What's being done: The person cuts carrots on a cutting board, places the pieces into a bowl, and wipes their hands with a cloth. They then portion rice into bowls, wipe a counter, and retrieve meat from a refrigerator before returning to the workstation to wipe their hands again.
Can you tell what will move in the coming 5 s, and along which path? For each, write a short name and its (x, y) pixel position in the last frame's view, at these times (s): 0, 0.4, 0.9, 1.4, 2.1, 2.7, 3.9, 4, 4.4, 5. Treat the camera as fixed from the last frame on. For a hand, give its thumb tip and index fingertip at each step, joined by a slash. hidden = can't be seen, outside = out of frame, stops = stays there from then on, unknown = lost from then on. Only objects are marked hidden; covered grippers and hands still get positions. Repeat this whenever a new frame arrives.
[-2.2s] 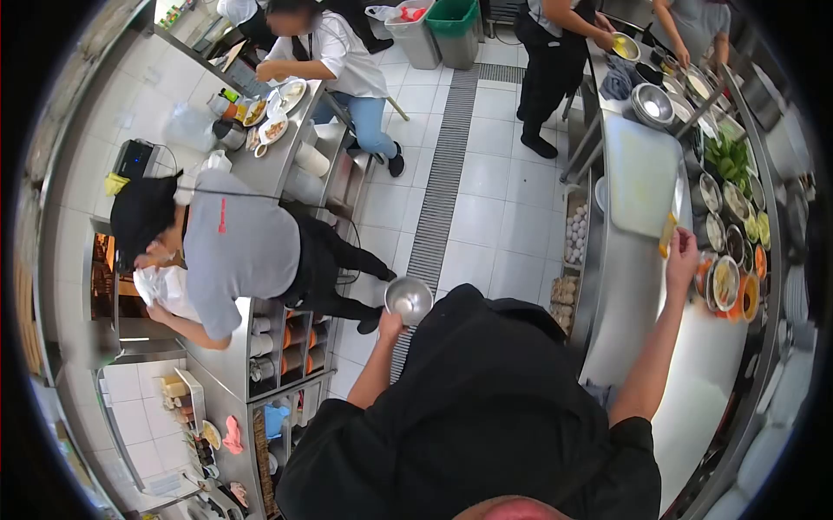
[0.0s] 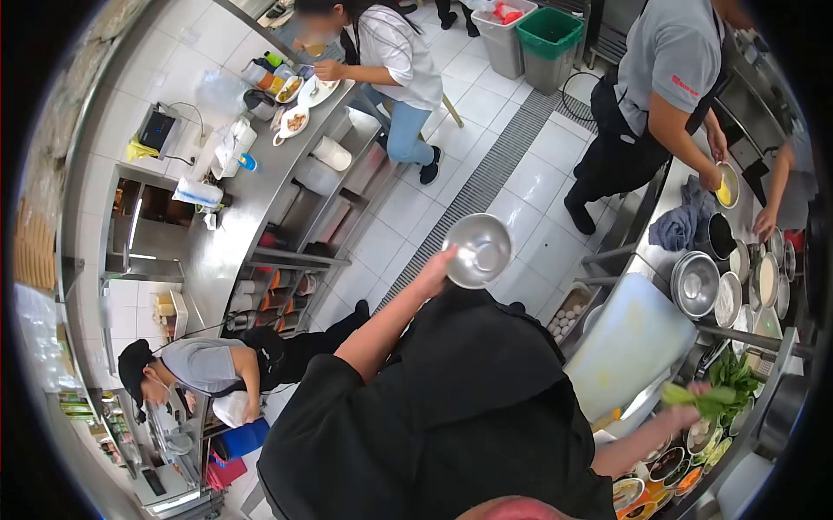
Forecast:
small steel mixing bowl: (476, 250) (563, 180) (534, 89) outside outside outside (745, 55) (751, 59) hidden (767, 119)
bok choy head: (703, 399) (564, 242) (498, 129) (503, 9) outside outside hidden hidden hidden (754, 102)
single bok choy leaf: hidden hidden hidden hidden hidden hidden hidden hidden (756, 85) (768, 104)
left hand: (454, 242)/(467, 249) (546, 196)/(575, 212) (518, 95)/(531, 110) outside/(519, 1) outside/(559, 2) outside (753, 59)/(758, 71) unknown
right hand: (712, 391)/(709, 385) (567, 232)/(579, 228) (535, 125)/(538, 115) (553, 30)/(555, 28) (602, 10)/(605, 11) outside unknown

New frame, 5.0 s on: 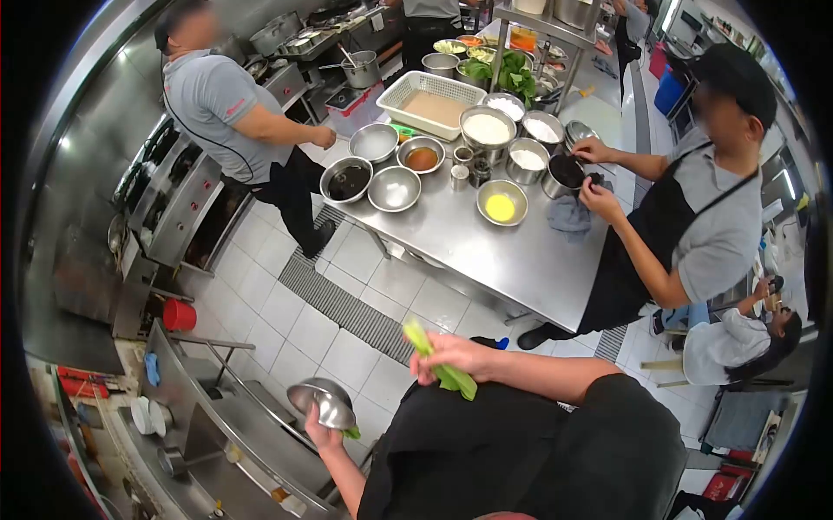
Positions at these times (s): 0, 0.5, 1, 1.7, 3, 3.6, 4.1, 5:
small steel mixing bowl: (321, 403) (290, 332) (304, 316) (331, 314) (330, 296) (394, 325) (461, 351) (644, 465)
bok choy head: (351, 430) (308, 363) (315, 342) (337, 338) (311, 294) (390, 311) (475, 325) (607, 468)
single bok choy leaf: (441, 363) (471, 175) (520, 104) (535, 87) hidden hidden hidden hidden
refrigerator door: outside outside outside outside outside outside outside (656, 518)
left hand: (311, 401)/(314, 389) (284, 333)/(294, 330) (302, 318)/(310, 321) (329, 317)/(337, 319) (325, 296)/(323, 290) (379, 267)/(391, 260) (460, 335)/(478, 334) (630, 472)/(629, 476)
right hand: (421, 359)/(411, 350) (460, 146)/(459, 157) (509, 87)/(512, 93) (514, 84)/(517, 84) (498, 88)/(499, 78) outside unknown

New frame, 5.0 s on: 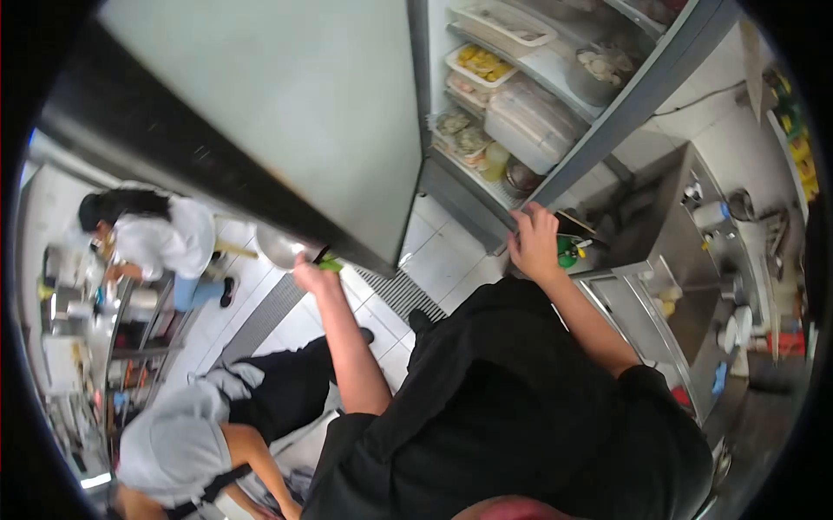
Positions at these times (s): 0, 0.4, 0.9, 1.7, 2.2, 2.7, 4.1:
small steel mixing bowl: (282, 244) (227, 243) (335, 273) (430, 245) (469, 190) (460, 184) (396, 196)
bok choy head: (329, 264) (267, 240) (369, 287) (437, 276) (472, 223) (467, 215) (378, 227)
refrigerator door: (280, 117) (278, 146) (322, 157) stops
shallow steel bowl of raw meat: (523, 177) (523, 177) (523, 177) (513, 153) (518, 157) (491, 195) hidden
left hand: (302, 245)/(303, 233) (248, 220)/(251, 214) (348, 280)/(352, 281) (425, 257)/(422, 251) (459, 202)/(452, 194) (454, 195)/(450, 186) (382, 204)/(387, 201)
right hand: (513, 232)/(516, 208) (527, 250)/(522, 231) (502, 191)/(514, 186) (508, 158)/(513, 158) (512, 162)/(517, 161) (501, 211)/(502, 206) (466, 132)/(462, 123)

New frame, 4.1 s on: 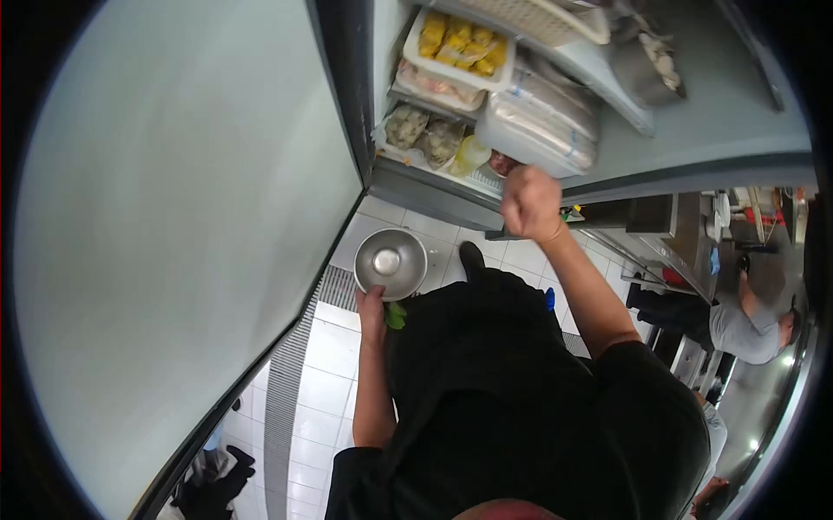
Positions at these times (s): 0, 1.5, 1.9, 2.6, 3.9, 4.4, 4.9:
small steel mixing bowl: (391, 264) (458, 225) (456, 216) (478, 206) (467, 220) (461, 208) (457, 215)
bok choy head: (394, 315) (434, 256) (437, 250) (465, 244) (456, 256) (457, 245) (456, 255)
pale raw meat pieces: hidden hidden hidden (476, 209) (462, 218) stops
left hand: (381, 285)/(381, 273) (438, 230)/(441, 219) (437, 224)/(440, 213) (462, 215)/(464, 207) (452, 231)/(454, 224) (451, 220)/(450, 213) (449, 229)/(448, 219)
right hand: (509, 190)/(509, 184) (487, 117)/(490, 109) (496, 114)/(502, 108) (484, 207)/(486, 204) (504, 108)/(506, 104) (523, 116)/(526, 111) (480, 207)/(480, 192)

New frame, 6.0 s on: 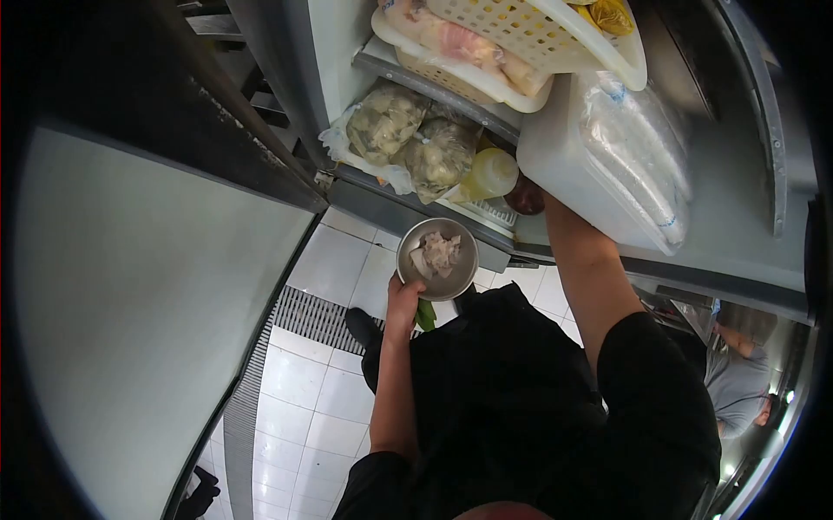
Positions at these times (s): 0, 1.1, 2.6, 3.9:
small steel mixing bowl: (437, 259) (398, 345) (337, 435) outside
bok choy head: (424, 315) (410, 419) (360, 486) outside
refrigerator door: (143, 312) (143, 312) (143, 312) (49, 149)
pale raw meat pieces: (436, 255) (400, 342) (337, 431) outside
left hand: (420, 282)/(421, 264) (395, 391)/(400, 371) (334, 466)/(333, 453) outside

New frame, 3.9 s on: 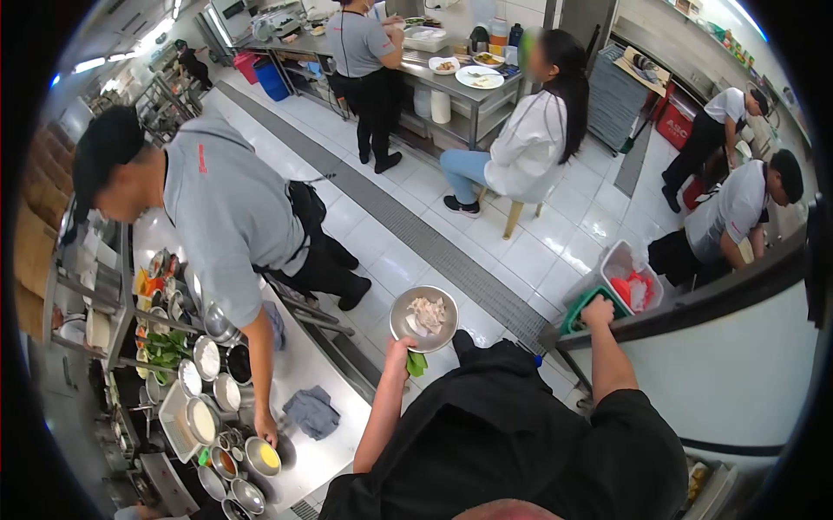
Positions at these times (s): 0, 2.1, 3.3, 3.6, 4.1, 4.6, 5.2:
small steel mixing bowl: (424, 318) (486, 214) (307, 139) (281, 137) (240, 115) (220, 120) (187, 127)
bok choy head: (415, 363) (463, 245) (307, 156) (287, 147) (241, 125) (223, 124) (195, 127)
refrigerator door: (709, 370) (676, 468) hidden hidden hidden hidden hidden
pale raw meat pieces: (426, 316) (487, 214) (307, 138) (282, 136) (240, 114) (221, 120) (187, 127)
left hand: (413, 338)/(415, 332) (471, 223)/(472, 223) (302, 146)/(304, 147) (279, 142)/(280, 144) (237, 120)/(239, 121) (218, 123)/(220, 124) (189, 127)/(190, 129)
right hand: (588, 305)/(598, 298) (629, 384)/(629, 384) (330, 110)/(329, 109) (295, 98)/(294, 98) (266, 85)/(266, 85) (256, 86)/(256, 86) (213, 98)/(213, 98)

